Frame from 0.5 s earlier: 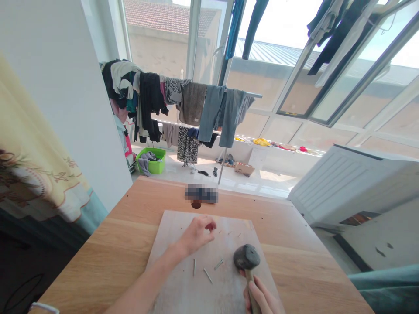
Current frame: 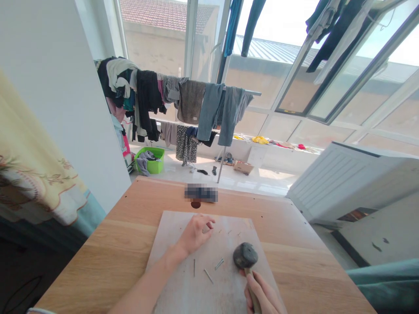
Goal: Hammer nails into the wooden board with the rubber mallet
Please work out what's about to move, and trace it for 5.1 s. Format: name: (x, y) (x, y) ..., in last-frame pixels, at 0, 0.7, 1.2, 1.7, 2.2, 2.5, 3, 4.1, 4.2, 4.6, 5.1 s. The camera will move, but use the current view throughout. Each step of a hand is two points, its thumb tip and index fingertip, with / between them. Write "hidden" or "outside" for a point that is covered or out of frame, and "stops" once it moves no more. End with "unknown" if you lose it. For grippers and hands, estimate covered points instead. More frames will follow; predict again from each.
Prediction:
black rubber mallet: hidden (220, 238) (246, 262) (245, 263) (244, 261) (221, 237) (225, 242) (243, 262) (243, 262) (211, 238) (212, 243)
silver metal nail: (220, 263) hidden hidden (218, 234) (202, 228) stops
silver metal nail: (218, 266) (218, 266) (218, 266) (218, 266) (218, 266) (218, 266) (218, 266) (194, 226) stops
left hand: (210, 231)/(216, 225) (210, 232)/(217, 222) (223, 269)/(226, 263) (214, 252)/(220, 252) (201, 230)/(204, 230) (201, 231)/(206, 223) (205, 234)/(207, 227) (194, 229)/(199, 229) (193, 230)/(199, 230) (192, 229)/(198, 224) (194, 235)/(199, 227)

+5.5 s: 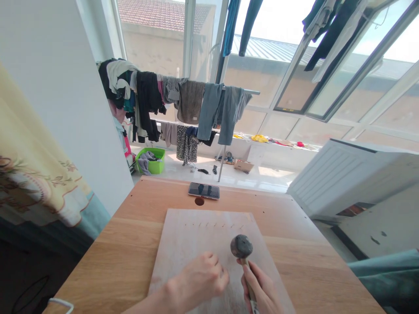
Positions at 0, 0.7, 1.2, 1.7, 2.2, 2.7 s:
black rubber mallet: (243, 255) (242, 259) (229, 247) (203, 224) (201, 228) (223, 239)
silver metal nail: (223, 271) (195, 219) (192, 222) stops
left hand: (220, 277)/(220, 280) (189, 223)/(200, 221) (193, 225)/(198, 210) (193, 225)/(198, 214) (191, 225)/(199, 214) (202, 261)/(207, 250)
right hand: (242, 264)/(236, 269) (241, 270)/(241, 289) (230, 255)/(220, 257) (201, 227)/(199, 238) (198, 230)/(195, 237) (223, 245)/(216, 245)

